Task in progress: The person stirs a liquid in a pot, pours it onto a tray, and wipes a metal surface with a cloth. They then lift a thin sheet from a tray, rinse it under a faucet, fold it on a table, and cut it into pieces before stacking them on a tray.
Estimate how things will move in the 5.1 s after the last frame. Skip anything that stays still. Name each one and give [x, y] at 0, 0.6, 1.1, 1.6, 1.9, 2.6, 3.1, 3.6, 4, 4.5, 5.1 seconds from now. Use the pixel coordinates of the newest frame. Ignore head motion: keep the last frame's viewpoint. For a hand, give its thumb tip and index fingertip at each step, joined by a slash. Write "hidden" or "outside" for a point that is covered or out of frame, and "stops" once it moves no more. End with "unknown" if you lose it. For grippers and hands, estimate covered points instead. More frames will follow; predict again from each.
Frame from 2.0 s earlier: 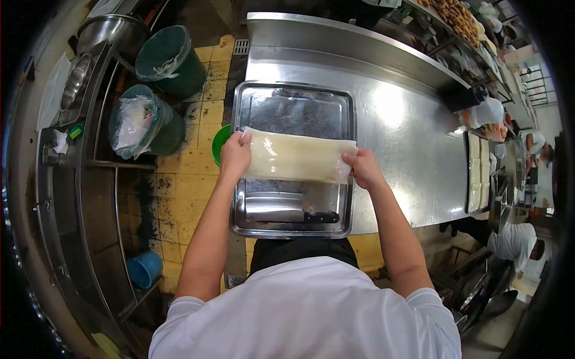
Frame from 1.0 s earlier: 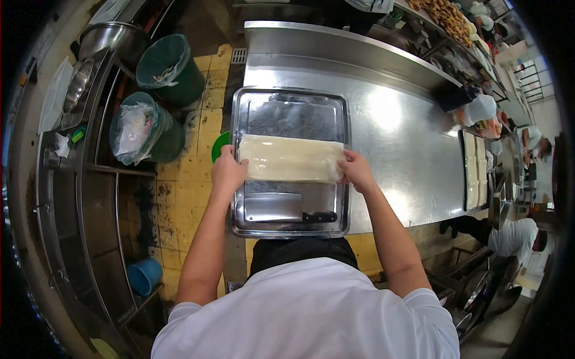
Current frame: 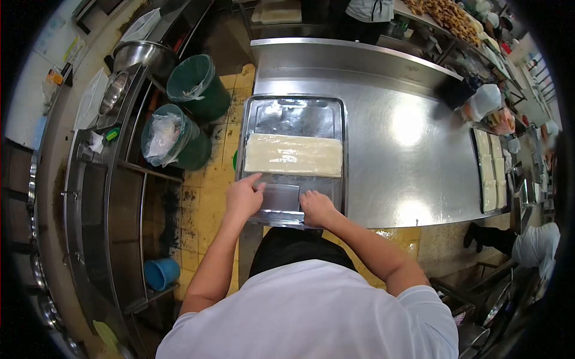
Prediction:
cleaver with black handle: [286, 199] [297, 157] [294, 155] [295, 157] [295, 157] [296, 156] [296, 157] [294, 164] [290, 149] [283, 204] [282, 204]
left hand: [263, 186]/[258, 177] [235, 144]/[233, 136] [238, 139]/[237, 132] [248, 132]/[247, 124] [255, 118]/[254, 111] [246, 104]/[245, 98] [272, 119]/[272, 112] [296, 135]/[295, 128] [286, 117]/[285, 110] [249, 138]/[250, 133] [262, 150]/[264, 146]
right hand: [309, 212]/[306, 204] [296, 172]/[291, 189] [291, 168]/[285, 182] [290, 169]/[285, 183] [290, 170]/[285, 183] [291, 169]/[283, 184] [291, 171]/[284, 186] [292, 174]/[286, 188] [285, 153]/[280, 168] [298, 208]/[301, 201] [319, 139]/[319, 131]

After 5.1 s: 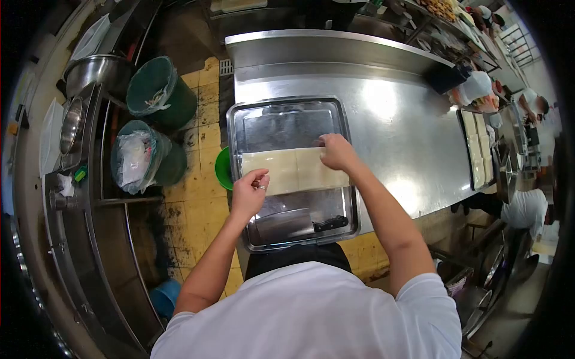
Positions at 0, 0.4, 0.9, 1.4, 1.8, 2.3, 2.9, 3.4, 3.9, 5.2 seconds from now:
pale rice noodle sheet piece: [272, 171] [272, 171] [272, 171] [272, 171] [272, 172] [272, 174] [272, 173] [273, 178] [322, 199] [483, 179]
pale rice noodle sheet piece: [322, 171] [320, 169] [321, 170] [326, 174] [329, 205] [337, 223] [329, 222] [348, 237] [411, 257] [506, 208]
left hand: [267, 178]/[266, 172] [265, 180]/[264, 174] [267, 181]/[267, 176] [270, 175]/[269, 170] [272, 159]/[264, 147] [275, 168]/[267, 157] [275, 169]/[274, 161] [272, 172]/[275, 171] [326, 194]/[327, 189] [486, 178]/[484, 176]
right hand: [325, 152]/[322, 141] [314, 162]/[315, 154] [321, 171]/[317, 165] [331, 174]/[319, 170] [338, 205]/[329, 197] [346, 227]/[338, 215] [337, 227]/[329, 213] [348, 237]/[341, 224] [401, 253]/[397, 237] [501, 211]/[498, 205]

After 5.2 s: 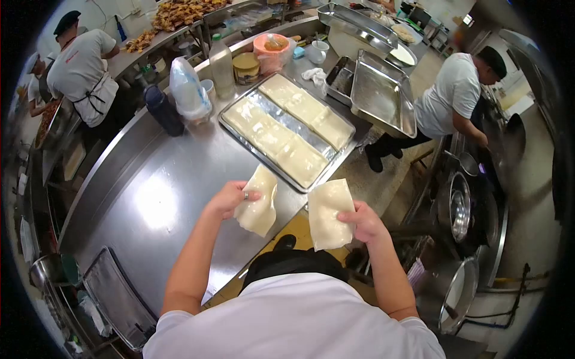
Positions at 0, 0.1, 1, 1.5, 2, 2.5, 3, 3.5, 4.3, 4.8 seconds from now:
pale rice noodle sheet piece: [257, 201] [258, 179] [284, 85] stops
pale rice noodle sheet piece: [331, 215] [334, 195] [352, 84] [334, 77] [262, 104] [242, 112] [239, 109] [242, 113] stops
left hand: [259, 196]/[262, 191] [262, 172]/[264, 168] [280, 80]/[278, 79] [307, 75]/[304, 76] [250, 108]/[250, 111] [229, 113]/[228, 119] [227, 112]/[225, 114] [230, 117]/[226, 119] [266, 94]/[260, 96] [273, 91]/[272, 95]
right hand: [339, 217]/[332, 205] [343, 196]/[335, 187] [362, 81]/[352, 80] [341, 74]/[331, 75] [265, 96]/[257, 100] [245, 100]/[249, 99] [245, 98]/[245, 93] [248, 102]/[246, 96] [289, 78]/[292, 75] [281, 73]/[287, 78]

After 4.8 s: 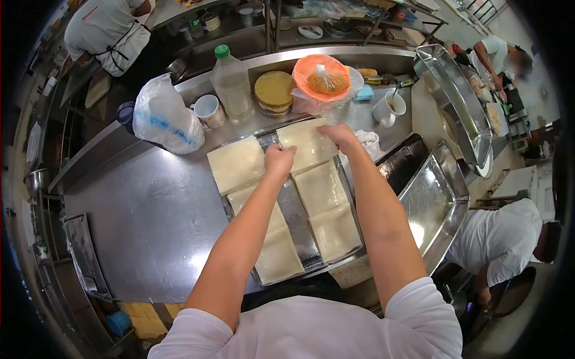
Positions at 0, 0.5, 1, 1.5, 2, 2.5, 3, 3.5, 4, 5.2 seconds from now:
left hand: [293, 148]/[290, 151] [294, 149]/[285, 151] [293, 152]/[286, 153] [292, 154]/[285, 152] [269, 196]/[260, 181] [237, 238]/[233, 233] [235, 236]/[230, 232] [233, 242]/[227, 235] [183, 318]/[181, 314] outside
right hand: [317, 128]/[324, 135] [315, 125]/[318, 122] [319, 135]/[320, 133] [321, 136]/[322, 128] [330, 142]/[336, 137] [333, 152]/[336, 150] [332, 146]/[336, 131] [316, 201]/[318, 173] [202, 320]/[198, 305] [124, 355]/[123, 353]

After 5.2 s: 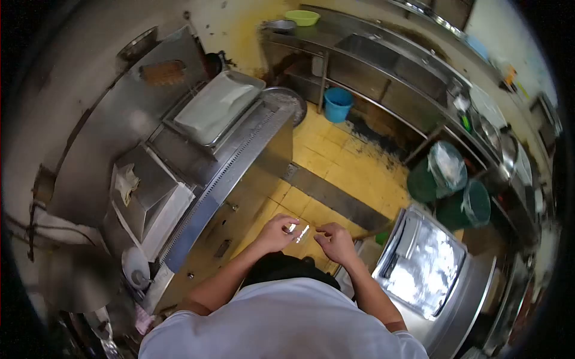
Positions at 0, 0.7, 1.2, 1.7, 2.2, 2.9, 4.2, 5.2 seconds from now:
long metal ladle: hidden hidden hidden hidden hidden [107, 326] [107, 326] [91, 299]
left hand: [298, 232]/[297, 225] [210, 128]/[210, 125] [203, 83]/[206, 85] [193, 83]/[190, 88] [196, 98]/[199, 104] [197, 97]/[192, 103] [166, 332]/[164, 333] [104, 330]/[104, 331]
right hand: [318, 237]/[321, 232] [290, 133]/[291, 126] [254, 103]/[253, 102] [191, 92]/[185, 99] [189, 84]/[189, 94] [191, 101]/[192, 104] [145, 333]/[132, 334] [83, 294]/[84, 292]

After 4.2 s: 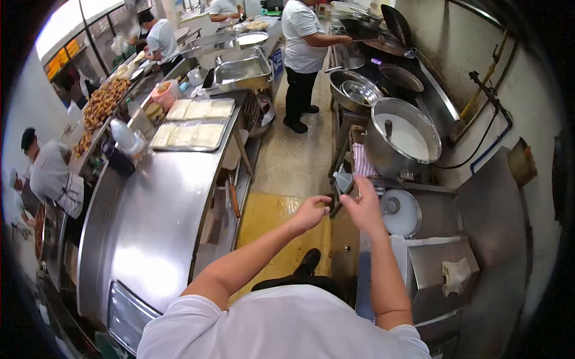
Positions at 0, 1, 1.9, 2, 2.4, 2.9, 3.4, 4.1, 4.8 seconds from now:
long metal ladle: [388, 130] [417, 139] [406, 145] [413, 147] [416, 150] [420, 150] [404, 146] stops
left hand: [328, 208]/[330, 200] [385, 127]/[385, 124] stops
right hand: [345, 196]/[357, 173] [428, 142]/[428, 145] [411, 153]/[414, 149] [420, 158]/[422, 156] [426, 143]/[429, 149] [426, 155]/[428, 159] [411, 153]/[413, 156] stops

